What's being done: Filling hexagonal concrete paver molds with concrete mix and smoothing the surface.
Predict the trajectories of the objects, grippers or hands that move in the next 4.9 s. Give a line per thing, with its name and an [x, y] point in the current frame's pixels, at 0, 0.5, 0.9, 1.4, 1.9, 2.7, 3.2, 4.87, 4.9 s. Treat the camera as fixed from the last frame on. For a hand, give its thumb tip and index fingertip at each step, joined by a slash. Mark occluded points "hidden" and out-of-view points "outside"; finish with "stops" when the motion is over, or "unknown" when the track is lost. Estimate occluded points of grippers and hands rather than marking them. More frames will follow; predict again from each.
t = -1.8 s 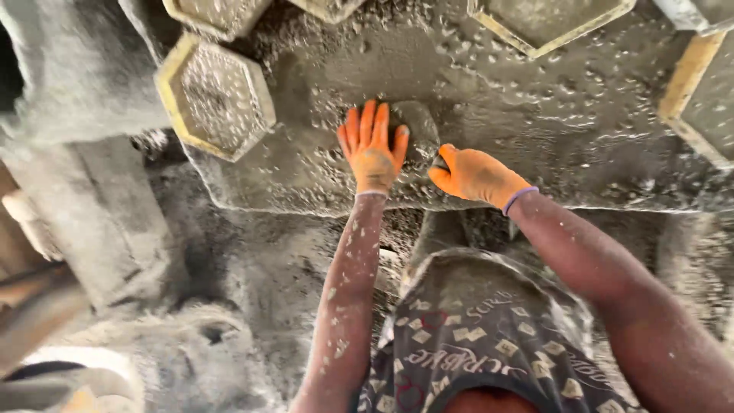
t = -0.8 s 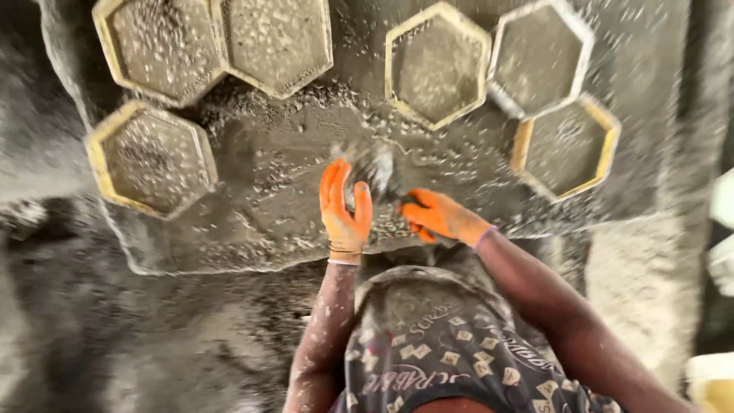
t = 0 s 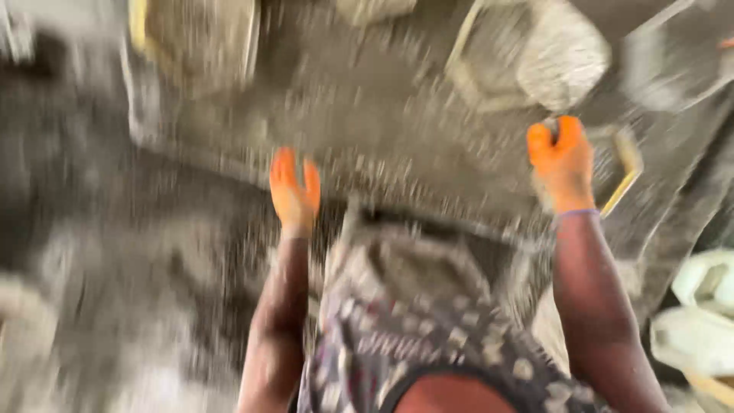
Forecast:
metal trowel: [562, 60] [468, 190] [416, 178] [405, 169] [327, 148] [542, 41] [546, 55] [614, 95] [610, 99]
cream hexagonal mold: [505, 52] [505, 52] [505, 52] [505, 52] [505, 52] [505, 52] [505, 52] outside outside
left hand: [309, 169]/[293, 157] [300, 155]/[279, 142] [365, 168]/[346, 148] [366, 163]/[345, 141] [323, 139]/[313, 122] [353, 180]/[347, 166] [335, 176]/[328, 162] [569, 17]/[555, 33] [569, 24]/[559, 30]
right hand: [533, 129]/[548, 131] [469, 233]/[470, 235] [420, 225]/[425, 225] [415, 213]/[423, 210] [338, 185]/[347, 185] [513, 103]/[525, 110] [536, 98]/[520, 106] [608, 141]/[616, 132] [603, 148]/[611, 137]

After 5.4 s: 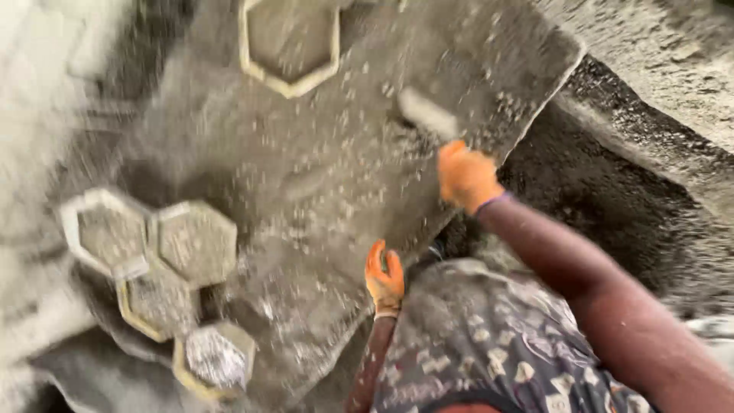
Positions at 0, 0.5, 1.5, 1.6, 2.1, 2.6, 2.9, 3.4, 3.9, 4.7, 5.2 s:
metal trowel: [428, 115] [418, 48] hidden hidden [500, 164] [392, 218] [409, 208] [319, 234] [223, 388] [170, 395] [380, 105]
beige hexagonal mold: [193, 243] [193, 243] [349, 66] [287, 104] stops
left hand: [389, 249]/[380, 239] [277, 252]/[284, 258] [402, 100]/[402, 111] [440, 95]/[433, 99] [454, 234]/[445, 228] [322, 297]/[303, 296] [310, 261]/[284, 256] [320, 240]/[301, 233] outside outside [359, 309]/[340, 301]
right hand: [453, 164]/[458, 144] [440, 117]/[446, 88] [577, 144]/[581, 131] [641, 84]/[652, 68] [526, 215]/[534, 196] [428, 268]/[431, 245] [446, 255]/[447, 249] [359, 269]/[361, 267] outside/[297, 405] [213, 410]/[236, 398] [430, 147]/[442, 155]

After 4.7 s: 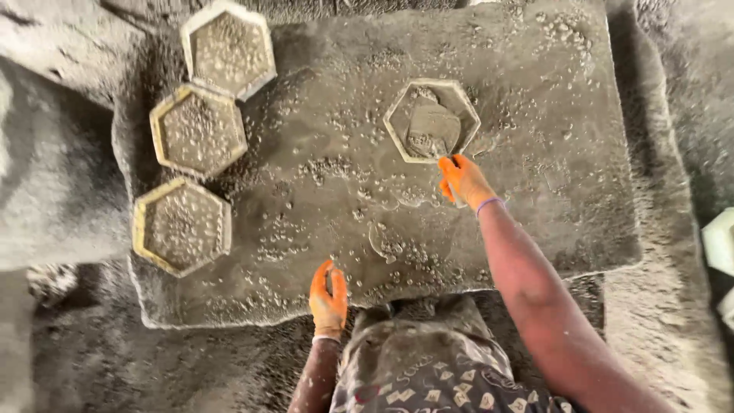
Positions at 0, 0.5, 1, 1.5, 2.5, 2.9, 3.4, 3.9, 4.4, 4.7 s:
metal trowel: [434, 130] [672, 99] outside [660, 229] [522, 254] [533, 243] [529, 243] [528, 242] [516, 247] [522, 274]
tan hexagonal mold: [197, 131] [197, 131] [197, 131] [197, 131] [197, 131] [197, 131] [197, 131] [385, 131] [501, 133] [556, 171]
white hexagonal mold: [229, 50] [229, 50] [229, 50] [229, 50] [405, 115] [478, 183] [517, 250] stops
beige hexagonal mold: [431, 120] [431, 120] [544, 84] [597, 185] [597, 185] [597, 185] [597, 185] hidden hidden hidden
left hand: [338, 270]/[330, 260] [541, 188]/[527, 179] [603, 87]/[593, 95] [731, 176]/[721, 169] [409, 134]/[415, 137] [473, 208]/[470, 214] [404, 154]/[399, 161] [396, 134]/[395, 137] [487, 160]/[484, 160] [523, 193]/[521, 193]
right hand: [443, 156]/[445, 167] [672, 133]/[667, 145] outside [643, 239]/[636, 244] [504, 274]/[507, 280] [515, 261]/[515, 265] [515, 260]/[515, 265] [512, 262]/[512, 267] [507, 261]/[506, 265] [508, 287]/[508, 294]

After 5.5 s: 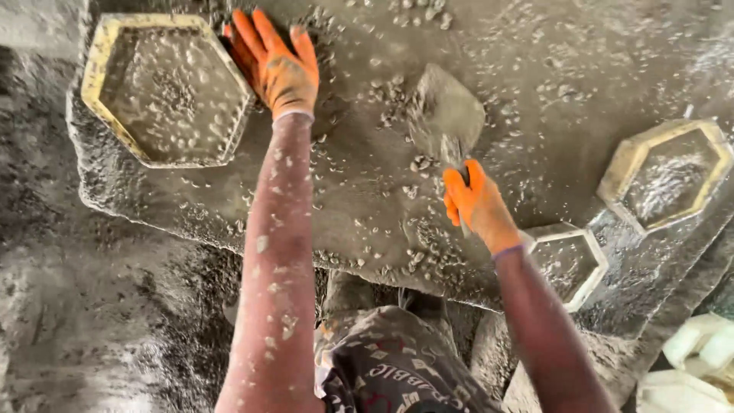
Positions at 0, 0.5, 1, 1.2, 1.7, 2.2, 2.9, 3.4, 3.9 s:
metal trowel: [445, 117] [325, 39] [350, 112] [453, 200] outside outside [579, 245] [516, 236] [580, 260]
yellow-edged hexagonal mold: [169, 91] [169, 91] [169, 91] [169, 91] [169, 91] [169, 91] [197, 94] [273, 83] [376, 82]
left hand: [299, 34]/[252, 11] [290, 32]/[264, 6] [328, 82]/[321, 61] [443, 202]/[442, 179] [443, 276]/[444, 260] [409, 267]/[405, 248] [168, 155]/[155, 155] [286, 124]/[261, 134] [363, 143]/[350, 129]
right hand: [446, 172]/[451, 183] [339, 90]/[358, 94] [349, 163]/[352, 168] [450, 257]/[444, 257] [716, 365]/[699, 358] [703, 244]/[715, 256] [555, 298]/[548, 297] [509, 309]/[509, 293] [563, 326]/[557, 311]

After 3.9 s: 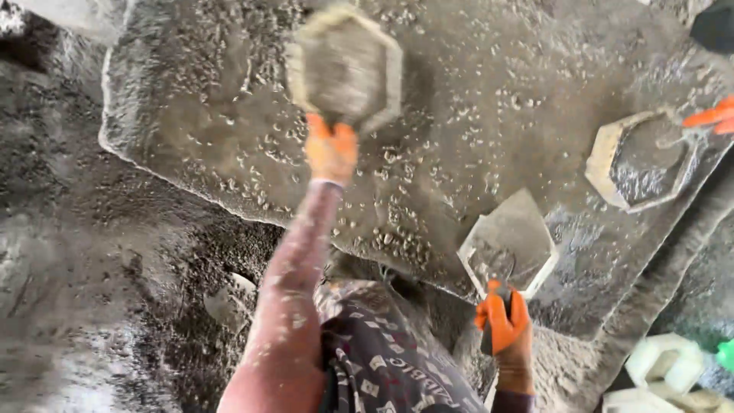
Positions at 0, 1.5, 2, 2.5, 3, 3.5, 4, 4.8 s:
metal trowel: [512, 241] [258, 165] [282, 183] [306, 202] [399, 103] [342, 131] [340, 208] [275, 228]
left hand: [334, 124]/[326, 115] [194, 148]/[174, 138] [215, 153]/[201, 141] unknown
right hand: [494, 298]/[492, 288] [315, 155]/[316, 148] [325, 161]/[331, 155] [332, 250]/[337, 238] [399, 163]/[401, 159] [362, 189]/[367, 168] [341, 274]/[349, 268] [275, 281]/[282, 278]

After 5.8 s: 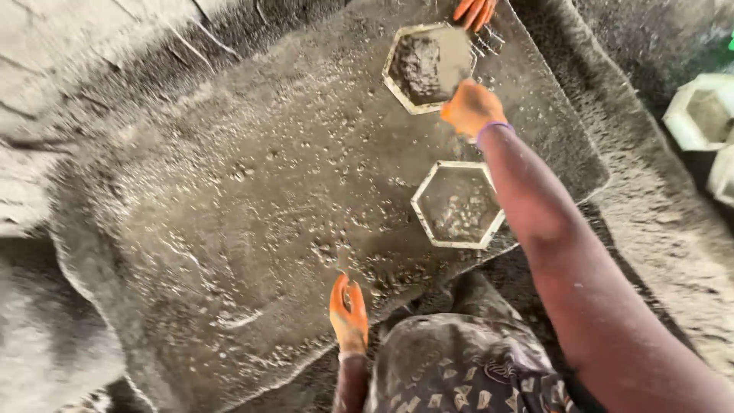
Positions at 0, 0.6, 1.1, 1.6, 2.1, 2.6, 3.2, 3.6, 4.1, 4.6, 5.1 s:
metal trowel: [445, 60] outside [551, 56] [358, 107] [333, 236] [412, 247] [355, 267] [302, 291] [307, 288] [383, 253] [421, 224]
right hand: [447, 109]/[464, 102] outside [596, 132]/[574, 141] [395, 147]/[394, 135] [384, 266]/[377, 245] [442, 289]/[445, 278] [389, 298]/[389, 293] [331, 314]/[334, 305] [334, 314]/[341, 313] [405, 288]/[401, 287] [452, 271]/[440, 269]

